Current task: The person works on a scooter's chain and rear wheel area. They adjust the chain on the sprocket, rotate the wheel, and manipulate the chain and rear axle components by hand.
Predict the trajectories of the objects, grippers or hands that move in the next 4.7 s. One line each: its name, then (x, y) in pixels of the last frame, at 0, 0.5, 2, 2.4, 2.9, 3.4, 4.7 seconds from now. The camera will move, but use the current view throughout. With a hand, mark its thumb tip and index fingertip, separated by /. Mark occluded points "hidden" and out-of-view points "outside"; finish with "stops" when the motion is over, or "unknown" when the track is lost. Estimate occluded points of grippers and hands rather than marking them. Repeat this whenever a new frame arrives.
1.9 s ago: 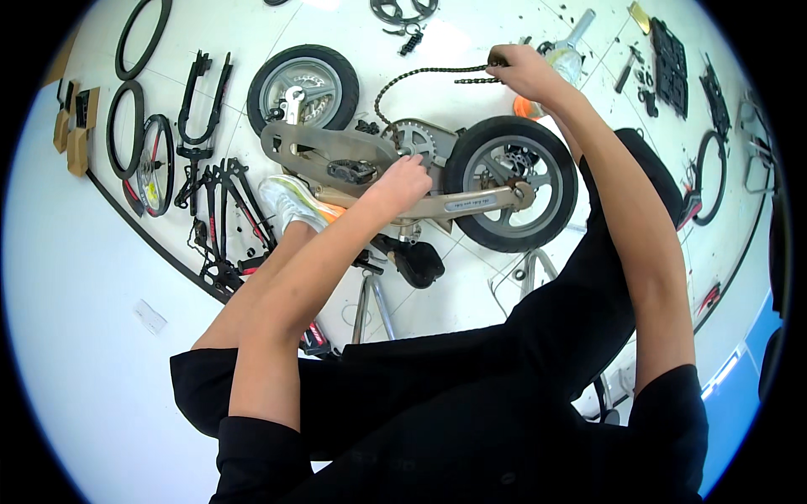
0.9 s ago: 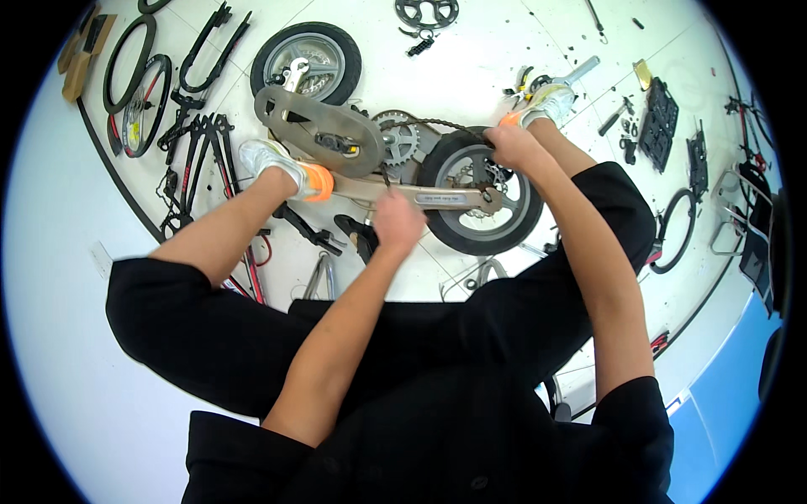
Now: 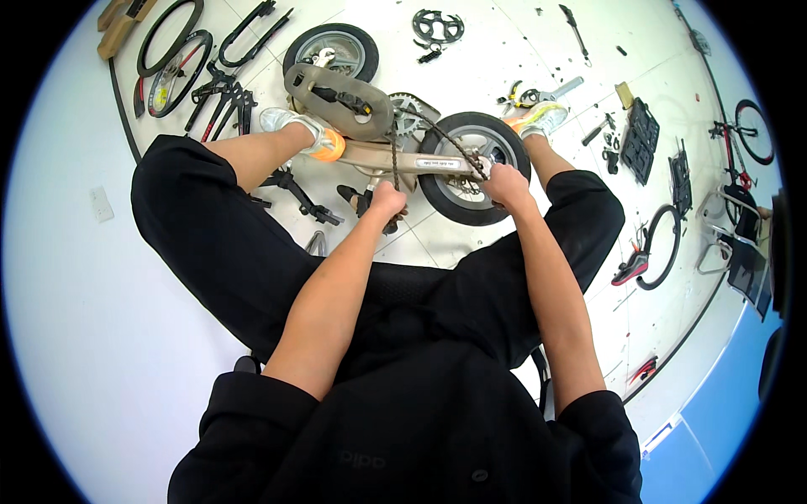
rusty metal drive chain: (414, 115) (416, 126) (403, 130) (402, 115) (393, 132) (398, 112) (384, 99)
left hand: (402, 196)/(402, 199) (415, 221)/(413, 221) (429, 227)/(422, 230) (436, 241)/(425, 234) (400, 157)/(389, 161) (385, 149)/(384, 161) (372, 147)/(368, 151)
right hand: (489, 183)/(494, 181) (485, 207)/(491, 203) (446, 231)/(459, 230) (479, 233)/(484, 218) (410, 141)/(420, 137) (410, 109)/(412, 105) (390, 106)/(388, 97)

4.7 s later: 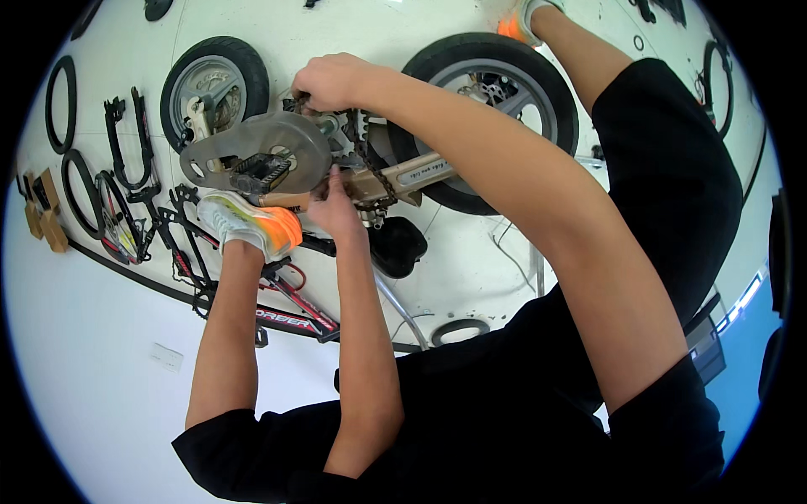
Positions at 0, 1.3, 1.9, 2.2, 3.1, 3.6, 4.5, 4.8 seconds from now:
rusty metal drive chain: (300, 103) (289, 102) (280, 103) (279, 101) (301, 90) (301, 87) (303, 92) (302, 94)
left hand: (335, 170)/(334, 173) (299, 178)/(296, 178) (297, 180)/(294, 178) (295, 178)/(292, 178) (313, 160)/(326, 167) (314, 158)/(325, 165) (304, 166)/(306, 172) (314, 178)/(308, 173)
right hand: (313, 114)/(302, 98) (300, 84)/(292, 81) (295, 88)/(287, 86) (291, 85)/(289, 82) (329, 81)/(318, 78) (337, 77)/(334, 65) (345, 83)/(344, 72) (343, 79)/(345, 70)

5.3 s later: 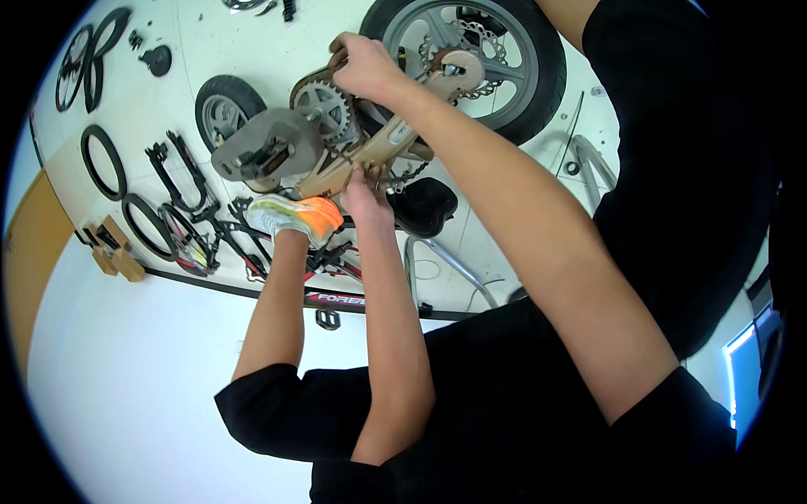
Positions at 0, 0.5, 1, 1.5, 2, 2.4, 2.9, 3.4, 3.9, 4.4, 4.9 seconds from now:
rusty metal drive chain: (300, 84) (303, 85) (345, 154) (300, 83) stops
left hand: (357, 165)/(355, 163) (358, 152)/(358, 147) (361, 174)/(380, 176) (380, 132)/(406, 135) (389, 174)/(413, 167) (401, 162)/(405, 165) (337, 142)/(342, 150) (327, 137)/(333, 140) (327, 145)/(332, 152) (317, 170)/(323, 165) (323, 160)/(327, 152)
right hand: (339, 71)/(335, 56) (344, 68)/(346, 63) (347, 88)/(353, 101) (361, 70)/(361, 71) (372, 16)/(370, 13) (382, 78)/(387, 71) (370, 166)/(362, 153) (356, 140)/(357, 138) (355, 124)/(354, 117) (348, 140)/(347, 135) (351, 123)/(352, 118)

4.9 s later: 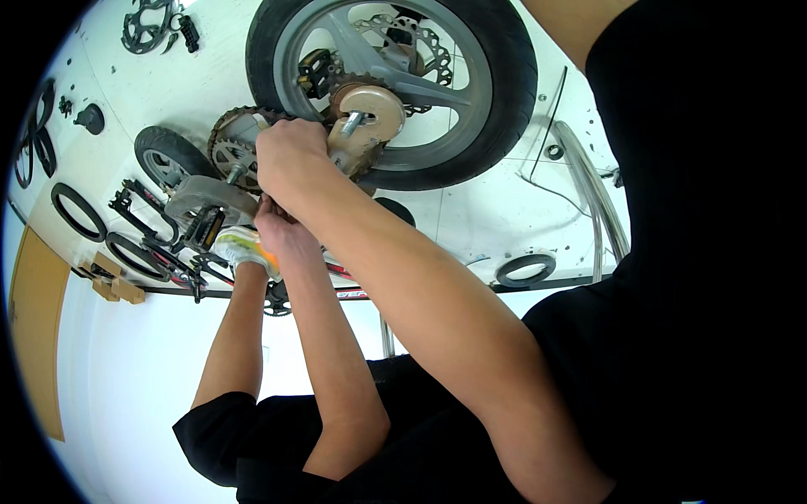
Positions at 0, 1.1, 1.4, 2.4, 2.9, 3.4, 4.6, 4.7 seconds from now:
left hand: (268, 195)/(270, 185) (273, 186)/(273, 182) (275, 182)/(276, 180) (275, 180)/(278, 176) (275, 176)/(280, 174) (279, 180)/(280, 180) stops
right hand: (273, 175)/(276, 162) (303, 177)/(301, 168) (305, 167)/(301, 156) (303, 184)/(301, 175) (296, 169)/(296, 160) (287, 178)/(299, 162) (316, 192)/(315, 185) (316, 193)/(314, 185)

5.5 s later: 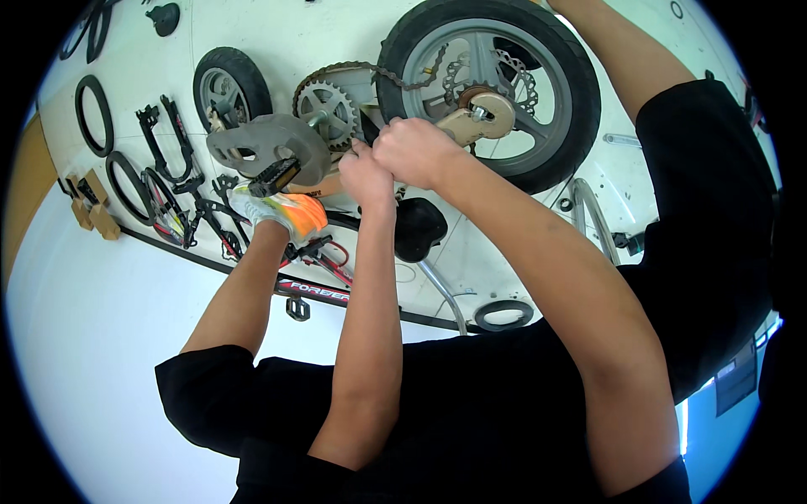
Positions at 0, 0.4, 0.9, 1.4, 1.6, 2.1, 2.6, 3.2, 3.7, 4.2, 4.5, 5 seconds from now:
rusty metal drive chain: (305, 82) (307, 80) (316, 76) (301, 85) (301, 74) (297, 70) (295, 75) (297, 68) (290, 73) stops
left hand: (355, 138)/(372, 155) (265, 83)/(265, 81) (306, 82)/(302, 80) (290, 114)/(285, 115) (292, 95)/(288, 81) (285, 99)/(273, 107) (278, 102)/(278, 110) (278, 110)/(284, 103) (258, 114)/(259, 89) (244, 454)/(234, 438) (363, 426)/(331, 412) (395, 419)/(371, 405)
right hand: (396, 160)/(398, 158) (397, 152)/(396, 152) (396, 132)/(395, 134) (388, 108)/(390, 105) (390, 126)/(397, 121) (371, 157)/(372, 147) (368, 154)/(365, 153) (373, 156)/(369, 150) (380, 35)/outside unknown

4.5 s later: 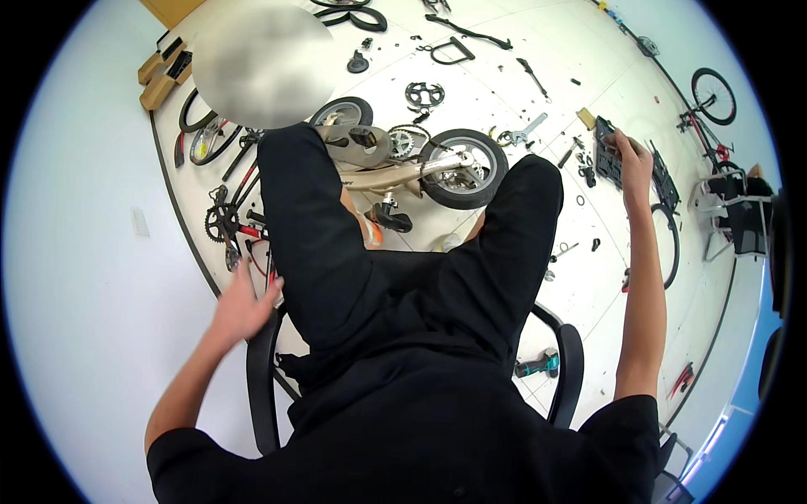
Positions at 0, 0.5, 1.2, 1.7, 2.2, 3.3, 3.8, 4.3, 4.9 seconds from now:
rusty metal drive chain: (406, 126) (406, 126) (402, 116) (405, 120) (406, 120) (423, 144) (393, 179) (377, 180) (401, 121)
left hand: (278, 277)/(249, 258) (292, 322)/(279, 297) (386, 138)/(393, 116) (380, 151)/(398, 132) (389, 167)/(390, 168) (382, 158)/(383, 162) (376, 161)/(378, 162) (358, 167)/(361, 168) (380, 159)/(386, 166)
right hand: (619, 135)/(613, 137) (595, 136)/(600, 127) (419, 135)/(418, 137) (410, 163)/(410, 163) (405, 164)/(408, 164) (401, 164)/(402, 165) (429, 142)/(429, 135) (429, 107)/(429, 107) (446, 92)/(446, 92)

